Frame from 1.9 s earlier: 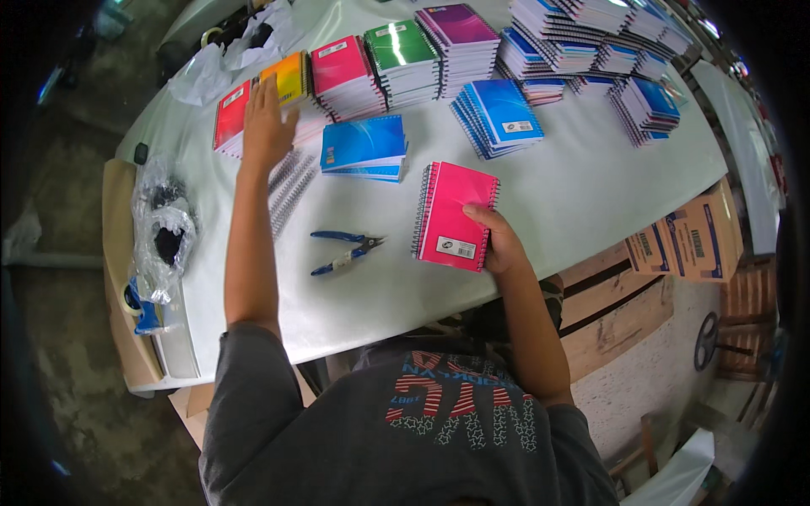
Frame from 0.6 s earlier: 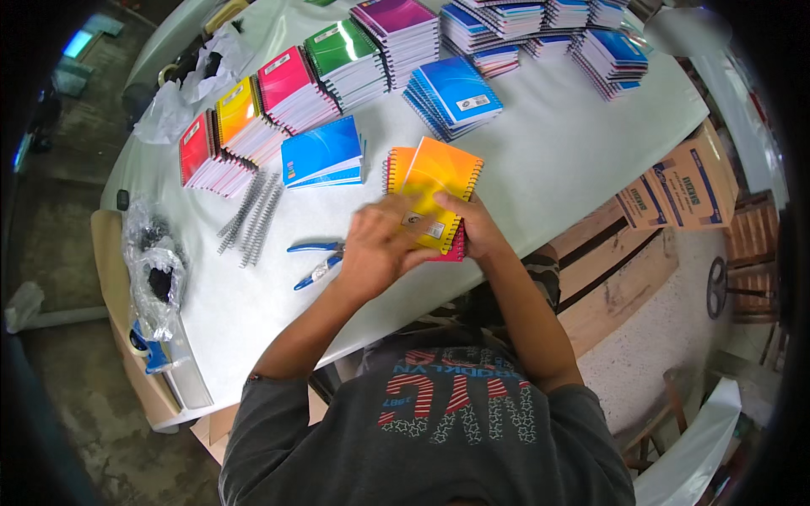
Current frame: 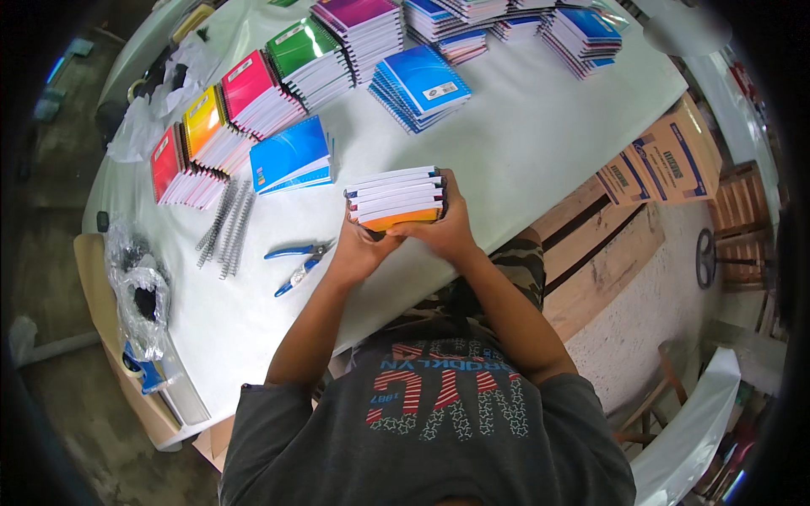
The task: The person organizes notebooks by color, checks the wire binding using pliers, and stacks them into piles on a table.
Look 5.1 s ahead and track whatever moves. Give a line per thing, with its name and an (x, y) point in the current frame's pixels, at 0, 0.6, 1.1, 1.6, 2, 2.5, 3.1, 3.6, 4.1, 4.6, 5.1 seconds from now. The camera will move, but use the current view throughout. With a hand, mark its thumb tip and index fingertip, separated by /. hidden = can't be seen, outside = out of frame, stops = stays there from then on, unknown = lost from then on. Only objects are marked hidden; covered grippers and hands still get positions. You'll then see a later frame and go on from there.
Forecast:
stack of spiral notebooks: (395, 200) (366, 206) (382, 190) (377, 190) (366, 196) (379, 193) (412, 180) (423, 176) (400, 201) (398, 182) (406, 199)
yellow spiral notebook: (397, 220) (388, 193) (390, 183) hidden hidden hidden hidden hidden hidden hidden hidden
red spiral notebook: (166, 161) (166, 161) (267, 132) (396, 206) (401, 205) (397, 182) hidden hidden hidden hidden hidden
red spiral notebook: hidden hidden (161, 169) (161, 169) (161, 169) (158, 165) (412, 177) (413, 174) hidden hidden hidden
purple spiral notebook: (356, 9) (356, 9) (356, 9) (356, 9) (356, 9) (356, 9) (356, 9) (376, 9) (366, 202) (377, 206) hidden
left hand: (399, 234)/(388, 196) (186, 179)/(159, 156) (283, 201)/(282, 171) (395, 225)/(375, 182) (402, 221)/(373, 169) (175, 187)/(158, 169) (411, 197)/(421, 160) (348, 18)/(344, 7) (359, 162)/(345, 171) (393, 225)/(379, 177) (412, 240)/(405, 200)
right hand: (391, 227)/(414, 178) (394, 192)/(391, 175) (410, 175)/(398, 167) (394, 216)/(420, 148) (401, 216)/(410, 159) (411, 170)/(398, 161) (431, 169)/(407, 165) (426, 164)/(399, 160) (413, 167)/(370, 181) (404, 226)/(424, 146) (415, 241)/(426, 172)

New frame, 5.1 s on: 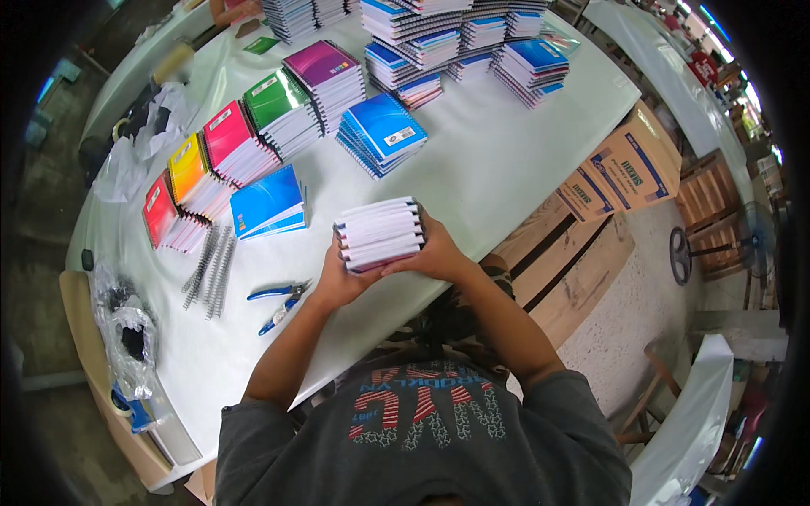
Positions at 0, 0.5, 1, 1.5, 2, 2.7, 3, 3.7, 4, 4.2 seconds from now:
stack of spiral notebooks: (378, 234) (414, 249) (482, 179) (557, 41) (544, 45) stops
stack of spiral notebooks: hidden hidden hidden hidden hidden (387, 128) (401, 175) (353, 209) (353, 209) (349, 214)
green spiral notebooks: (275, 97) (275, 97) (275, 97) (275, 97) (275, 97) (275, 97) (275, 97) (272, 102) (292, 132) (320, 165)
left hand: (387, 274)/(378, 237) (383, 251)/(394, 251) (437, 191)/(451, 170) (438, 223)/(434, 194) (438, 225)/(432, 197) (392, 161)/(393, 141) (379, 138)/(379, 125) (238, 119)/(247, 116) (260, 163)/(264, 155) (285, 201)/(280, 181)
right hand: (390, 274)/(396, 211) (443, 262)/(420, 253) (501, 199)/(481, 195) (579, 46)/(568, 52) (562, 46)/(561, 62) (455, 138)/(464, 118) (412, 172)/(417, 144) (365, 199)/(350, 195) (366, 197)/(349, 197) (375, 180)/(344, 189)

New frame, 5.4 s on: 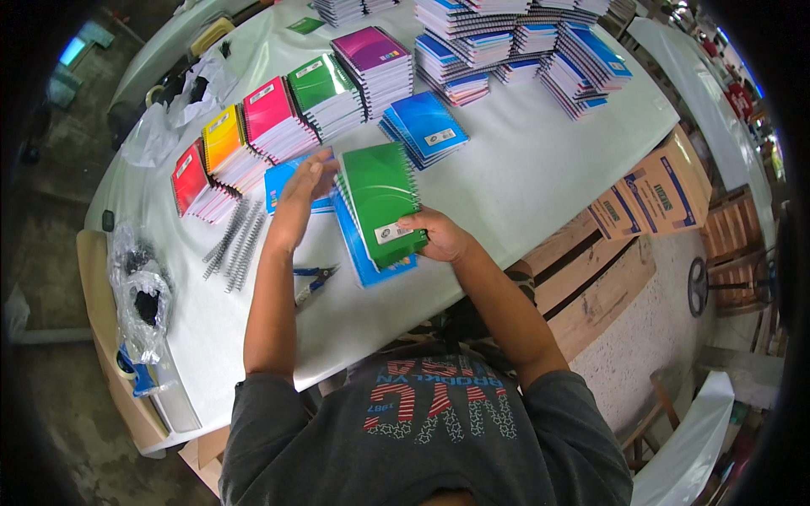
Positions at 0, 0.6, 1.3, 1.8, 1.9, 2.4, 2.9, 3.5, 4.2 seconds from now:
stack of spiral notebooks: (378, 218) (389, 201) (374, 214) (365, 224) (365, 231) (362, 209) (388, 205) (398, 201) (385, 207)
green spiral notebooks: (381, 202) (390, 193) (370, 202) (359, 234) (359, 240) (365, 217) (389, 205) (398, 201) (387, 207)
pink spiral notebook: (267, 108) (267, 108) (267, 108) (267, 108) (267, 108) (267, 108) (267, 108) (264, 102) (271, 133)
left hand: (327, 174)/(335, 154) (365, 194)/(350, 170) (332, 200)/(299, 197) (360, 238)/(334, 207) (361, 243)/(329, 211) (362, 226)/(350, 203) (389, 226)/(377, 202) (272, 130)/(265, 116) (252, 139)/(247, 129)
right hand: (402, 221)/(374, 210) (395, 213)/(386, 192) (383, 218)/(387, 187) (369, 245)/(377, 210) (364, 249)/(376, 213) (361, 220)/(383, 187) (392, 210)/(385, 189) (408, 197)/(397, 188) (418, 175)/(384, 184)

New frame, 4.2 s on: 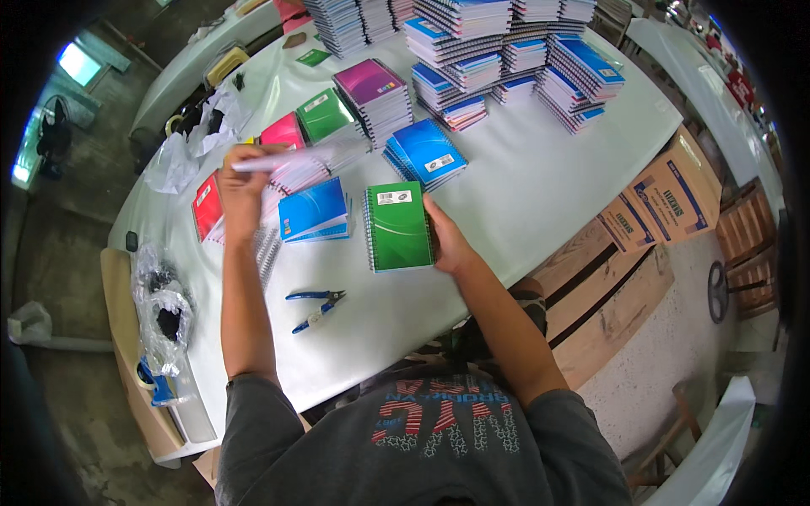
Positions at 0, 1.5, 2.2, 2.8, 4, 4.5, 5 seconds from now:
stack of spiral notebooks: (397, 226) (388, 232) (404, 238) (405, 225) (410, 221) (409, 218) (422, 216)
yellow spiral notebook: hidden (382, 246) (399, 239) (430, 224) hidden hidden hidden
red spiral notebook: (206, 205) (206, 205) (206, 205) (396, 222) (409, 221) (409, 218) hidden
red spiral notebook: hidden hidden hidden (208, 202) (205, 199) (209, 192) (426, 216)
left hand: (272, 163)/(267, 155) (391, 259)/(370, 219) (251, 210)/(221, 180) (409, 277)/(405, 235) (219, 222)/(209, 201) (218, 217)/(214, 204) (414, 250)/(389, 200)
right hand: (426, 195)/(396, 205) (394, 257)/(405, 205) (412, 233)/(405, 212) (413, 220)/(409, 201) (426, 210)/(411, 201) (424, 212)/(413, 198) (431, 221)/(426, 193)

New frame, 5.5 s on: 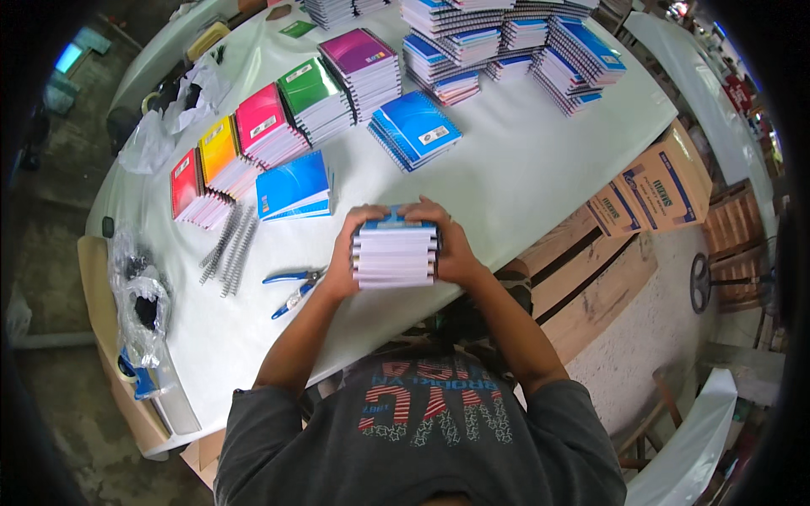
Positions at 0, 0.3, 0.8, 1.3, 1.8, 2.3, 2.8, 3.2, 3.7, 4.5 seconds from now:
stack of spiral notebooks: (395, 248) (398, 228) (432, 191) (420, 202) (412, 213) (497, 225) (605, 37) (594, 32) (587, 31) (589, 27)
purple spiral notebook: (357, 51) (357, 51) (339, 47) (411, 200) (414, 237) hidden hidden hidden hidden hidden
left hand: (397, 262)/(380, 217) (406, 259)/(393, 210) (349, 71)/(350, 50) (401, 217)/(394, 175) (409, 247)/(394, 197) (440, 217)/(473, 202) (470, 219)/(473, 196) (471, 223)/(475, 202) (469, 218)/(472, 200) (351, 76)/(354, 62)
right hand: (404, 257)/(412, 212) (404, 253)/(414, 205) (447, 180)/(430, 177) (428, 205)/(430, 175) (404, 250)/(431, 186) (516, 220)/(481, 215) (622, 35)/(611, 44) (607, 24)/(600, 34) (600, 21)/(598, 31) (432, 171)/(433, 139)

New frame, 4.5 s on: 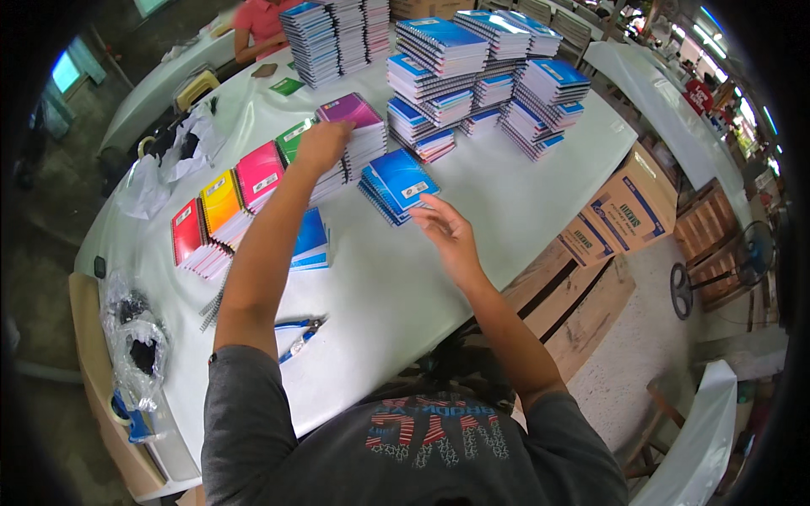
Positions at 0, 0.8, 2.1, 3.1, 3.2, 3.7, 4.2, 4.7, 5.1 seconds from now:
stack of spiral notebooks: (349, 114) (379, 250) (375, 262) (377, 263) (381, 267) (379, 267) (378, 255) (385, 267) (378, 256)
red spiral notebook: (187, 231) (187, 231) (187, 231) (248, 219) (349, 230) (380, 282) (377, 255) (387, 255) hidden
pink spiral notebook: hidden hidden (257, 177) (257, 177) (257, 177) (257, 177) (257, 177) (356, 268) (383, 252)
left hand: (346, 138)/(348, 124) (302, 156)/(302, 144) (229, 220)/(213, 199) (272, 269)/(269, 247) (331, 291)/(336, 266) (378, 293)/(358, 253) (294, 203)/(273, 178) (322, 238)/(329, 219) (233, 219)/(218, 199)
right hand: (423, 225)/(422, 197) (395, 239)/(378, 237) (388, 254)/(376, 241) (405, 237)/(381, 238) (400, 241)/(379, 239) (381, 287)/(388, 249) (387, 253)/(380, 240) (398, 237)/(373, 246) (395, 246)/(377, 244)

